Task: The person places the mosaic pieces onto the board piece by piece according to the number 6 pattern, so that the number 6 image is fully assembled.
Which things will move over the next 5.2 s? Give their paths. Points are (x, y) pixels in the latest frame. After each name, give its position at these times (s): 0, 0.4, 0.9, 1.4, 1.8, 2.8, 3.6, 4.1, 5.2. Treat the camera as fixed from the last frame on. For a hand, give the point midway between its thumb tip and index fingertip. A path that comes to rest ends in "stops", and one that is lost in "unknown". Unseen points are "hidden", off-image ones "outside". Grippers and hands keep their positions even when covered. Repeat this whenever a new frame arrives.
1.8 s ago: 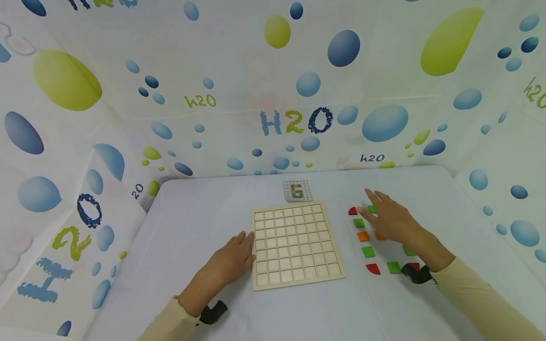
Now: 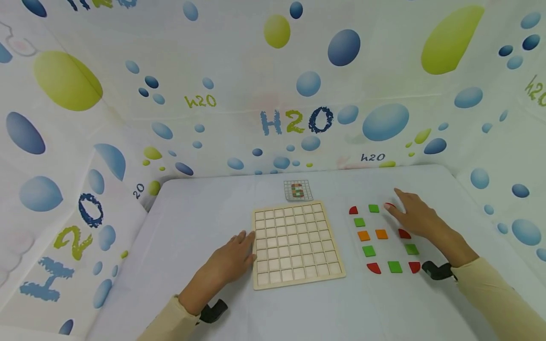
red quarter-circle mosaic piece: (391, 206) (391, 206) (391, 206) (391, 206) (391, 206) (390, 207) (379, 203) (364, 204) (337, 206)
right hand: (384, 200) (387, 203) (388, 208) (387, 208) (385, 209) (384, 210) (372, 206) (357, 207) (331, 208)

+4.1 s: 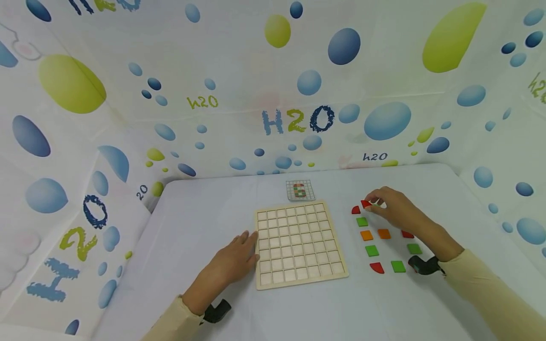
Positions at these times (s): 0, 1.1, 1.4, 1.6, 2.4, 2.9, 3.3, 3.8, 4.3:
red quarter-circle mosaic piece: (366, 204) (339, 205) (334, 206) (331, 208) (320, 211) (313, 213) (309, 214) (306, 216) (304, 217)
right hand: (359, 206) (333, 207) (327, 209) (324, 210) (313, 213) (306, 215) (301, 218) (298, 218) (297, 221)

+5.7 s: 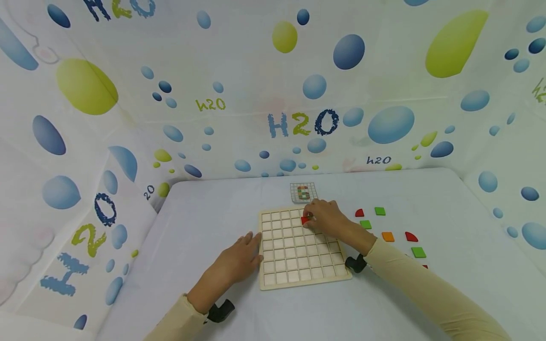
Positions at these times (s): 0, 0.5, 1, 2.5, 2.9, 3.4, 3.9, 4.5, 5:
right hand: (297, 223) (297, 223) (298, 221) (350, 198) (362, 199) (372, 203) (374, 207) (375, 212) (374, 213)

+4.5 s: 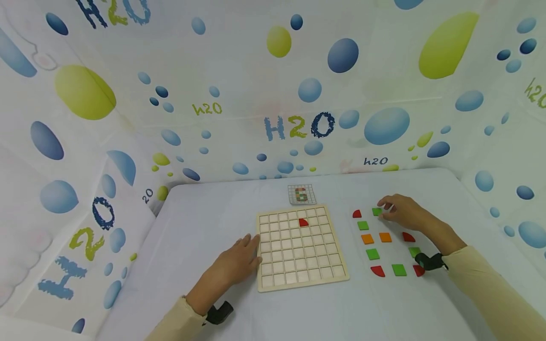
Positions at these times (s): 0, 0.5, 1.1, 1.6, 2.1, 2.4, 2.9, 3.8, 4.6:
green square mosaic piece: (377, 212) (377, 212) (377, 211) (377, 211) (376, 210) (374, 210) (364, 208) (340, 208) (321, 212)
right hand: (372, 213) (371, 214) (370, 213) (370, 213) (369, 212) (366, 212) (357, 211) (334, 210) (316, 212)

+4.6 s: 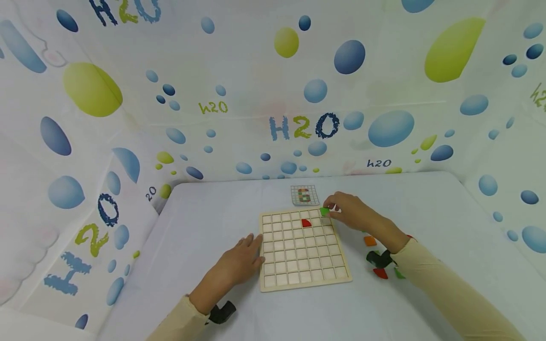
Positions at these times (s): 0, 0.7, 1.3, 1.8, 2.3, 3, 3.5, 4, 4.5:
green square mosaic piece: (325, 212) (312, 218) (301, 221) (299, 223) stops
right hand: (319, 213) (306, 219) (295, 223) (292, 224) (289, 225) (289, 225) (288, 224) (292, 219) (300, 215)

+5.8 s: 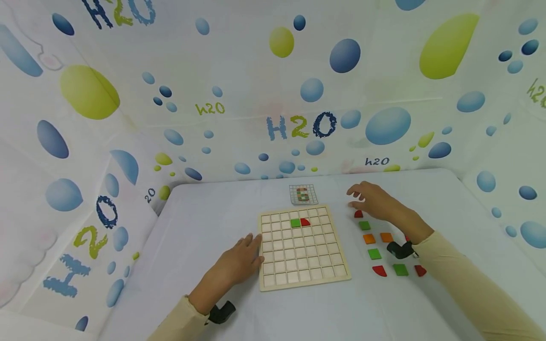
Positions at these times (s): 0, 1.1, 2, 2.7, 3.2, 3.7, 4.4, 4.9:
red quarter-circle mosaic piece: (358, 214) (358, 214) (358, 214) (357, 214) (354, 212) (342, 209) (326, 209) (314, 208)
right hand: (342, 202) (354, 212) (353, 214) (352, 214) (349, 212) (337, 210) (322, 210) (310, 209)

